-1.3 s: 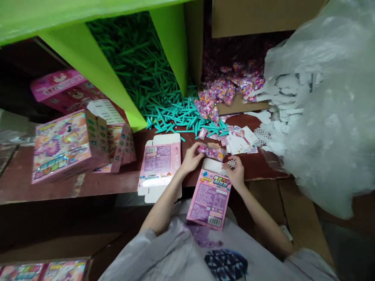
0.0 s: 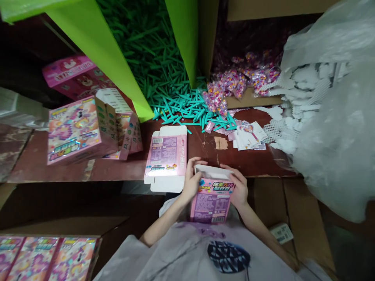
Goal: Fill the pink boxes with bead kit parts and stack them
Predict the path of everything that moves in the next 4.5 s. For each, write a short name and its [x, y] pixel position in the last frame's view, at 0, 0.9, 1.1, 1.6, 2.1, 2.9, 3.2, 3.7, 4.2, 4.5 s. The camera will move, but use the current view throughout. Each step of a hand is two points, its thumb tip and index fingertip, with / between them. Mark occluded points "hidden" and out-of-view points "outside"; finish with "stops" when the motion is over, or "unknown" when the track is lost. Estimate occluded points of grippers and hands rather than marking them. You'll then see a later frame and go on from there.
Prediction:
pink bead kit box: [212, 199] [209, 201] [207, 202] [208, 205] [28, 129] [52, 134] stops
pink bead kit box: [167, 157] [167, 157] [167, 157] [167, 157] [167, 161] [201, 167] [212, 185] [208, 187] [205, 190] [206, 191]
left hand: [203, 173]/[202, 160] [200, 177]/[197, 155] [199, 175]/[204, 178] [203, 198]/[202, 190] [41, 173]/[20, 173] [183, 163]/[176, 153] [199, 187]/[195, 157] [198, 158]/[199, 158] [197, 169]/[197, 169] [197, 169]/[198, 169]
right hand: [229, 175]/[226, 170] [224, 178]/[224, 166] [226, 175]/[224, 177] [228, 187]/[228, 192] [180, 156]/[183, 148] [210, 169]/[207, 166] [227, 165]/[227, 151] [223, 164]/[220, 157] [218, 173]/[216, 170] [221, 171]/[218, 169]

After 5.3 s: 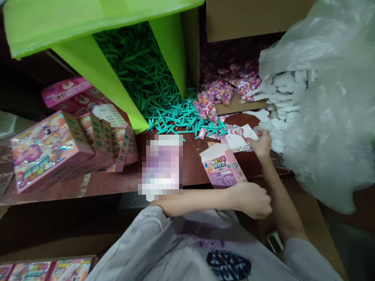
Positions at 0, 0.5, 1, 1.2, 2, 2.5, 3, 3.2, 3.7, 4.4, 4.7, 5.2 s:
pink bead kit box: [223, 169] [215, 189] [213, 192] [213, 192] [210, 190] [209, 191] [213, 195] [213, 197] [213, 197] [209, 204] [208, 206] [205, 206]
bag of colorful beads: hidden hidden hidden hidden [237, 86] [240, 88] [208, 142] [204, 145] [208, 160] hidden hidden hidden
white pegboard: hidden hidden [258, 113] [254, 114] [235, 100] [266, 108] [235, 149] [226, 157] [235, 158] hidden hidden hidden
printed picture card: [241, 136] [225, 159] hidden hidden hidden hidden hidden hidden hidden hidden hidden hidden
teal plastic stick: hidden hidden [188, 131] [189, 132] [213, 162] [200, 167] hidden hidden hidden hidden hidden hidden
left hand: [267, 216]/[258, 213] [249, 204]/[244, 202] [201, 137]/[200, 133] [196, 141]/[197, 136] [198, 166]/[207, 160] [188, 162]/[195, 162] [213, 171]/[208, 154] [196, 155]/[196, 148] [204, 164]/[205, 148] [194, 181]/[198, 169] [197, 183]/[199, 163] [199, 181]/[202, 182]
right hand: [248, 138]/[255, 132] [238, 153]/[237, 154] [256, 127]/[256, 119] [254, 121]/[257, 111] [227, 101]/[231, 97] [253, 101]/[251, 96] [228, 143]/[222, 140] [218, 154]/[215, 151] [225, 160]/[237, 150] [227, 176]/[218, 173] [222, 181]/[221, 172] [218, 183]/[220, 186]

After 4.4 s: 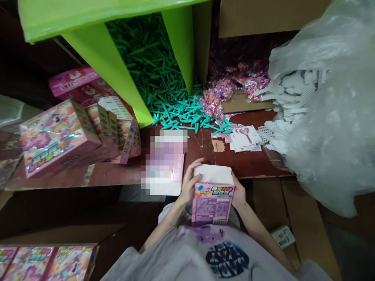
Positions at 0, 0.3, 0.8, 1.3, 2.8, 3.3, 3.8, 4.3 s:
pink bead kit box: [213, 200] [211, 201] [209, 201] [51, 158] [35, 137] stops
pink bead kit box: [166, 161] [166, 161] [166, 161] [165, 167] [202, 185] [205, 189] [248, 224] [213, 184]
left hand: [198, 176]/[203, 165] [201, 178]/[203, 159] [203, 177]/[206, 178] [44, 214]/outside [189, 163]/[194, 165] [199, 165]/[198, 168] [231, 197]/[230, 189] [232, 222]/[232, 219]
right hand: [232, 174]/[222, 170] [226, 178]/[225, 169] [222, 180]/[223, 183] [180, 158]/[188, 152] [217, 160]/[216, 159] [217, 165]/[216, 169] [257, 137]/[265, 137] [257, 138]/[259, 138]

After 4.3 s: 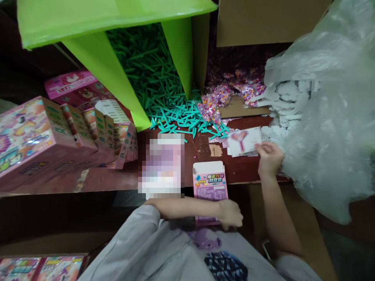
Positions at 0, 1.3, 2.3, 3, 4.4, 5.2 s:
pink bead kit box: [210, 190] [215, 196] [215, 196] [215, 196] [215, 196] [213, 207]
bag of colorful beads: hidden hidden [237, 117] [233, 133] [215, 164] hidden
white pegboard: hidden [234, 109] [250, 117] [258, 137] [232, 161] [224, 171]
teal plastic stick: hidden [210, 140] [199, 138] [220, 162] hidden hidden
left hand: [229, 229]/[230, 226] [213, 144]/[211, 141] [197, 140]/[198, 139] [212, 174]/[218, 173] [216, 164]/[214, 156] [217, 183]/[213, 178]
right hand: [253, 144]/[256, 143] [226, 116]/[234, 111] [239, 122]/[244, 120] [238, 141]/[243, 136] [232, 167]/[243, 158] [227, 167]/[228, 164]

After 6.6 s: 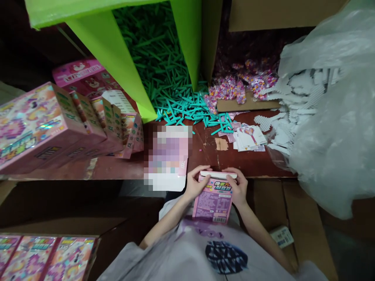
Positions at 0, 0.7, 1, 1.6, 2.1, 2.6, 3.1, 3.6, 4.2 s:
pink bead kit box: [214, 198] [207, 203] [204, 202] [24, 129] [33, 119] stops
pink bead kit box: [168, 157] [168, 157] [168, 157] [171, 162] [184, 163] [202, 167] [210, 181] [205, 189] [211, 193]
left hand: [210, 175]/[210, 169] [202, 191]/[203, 191] [202, 196]/[203, 191] outside [129, 171]/[132, 162] [178, 155]/[193, 156] [196, 168]/[196, 172] [192, 159]/[194, 169] [204, 163]/[202, 166]
right hand: [227, 176]/[227, 171] [221, 188]/[219, 184] [220, 188]/[217, 185] [179, 162]/[189, 147] [197, 156]/[200, 148] [223, 156]/[222, 152] [220, 173]/[219, 164] [221, 165]/[220, 162] [221, 163]/[224, 171]

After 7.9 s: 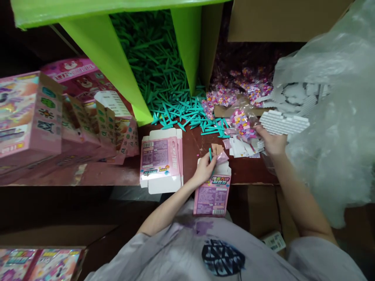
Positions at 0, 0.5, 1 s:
bag of colorful beads: [243, 123] [232, 143] [233, 142]
white pegboard: [284, 123] [269, 142] [272, 147]
small pink packet: [222, 158] [213, 163] [214, 157]
left hand: [216, 154]/[217, 158] [210, 160]/[208, 155] [211, 157]/[209, 157]
right hand: [255, 129]/[256, 127] [246, 145]/[243, 146] [246, 148]/[243, 147]

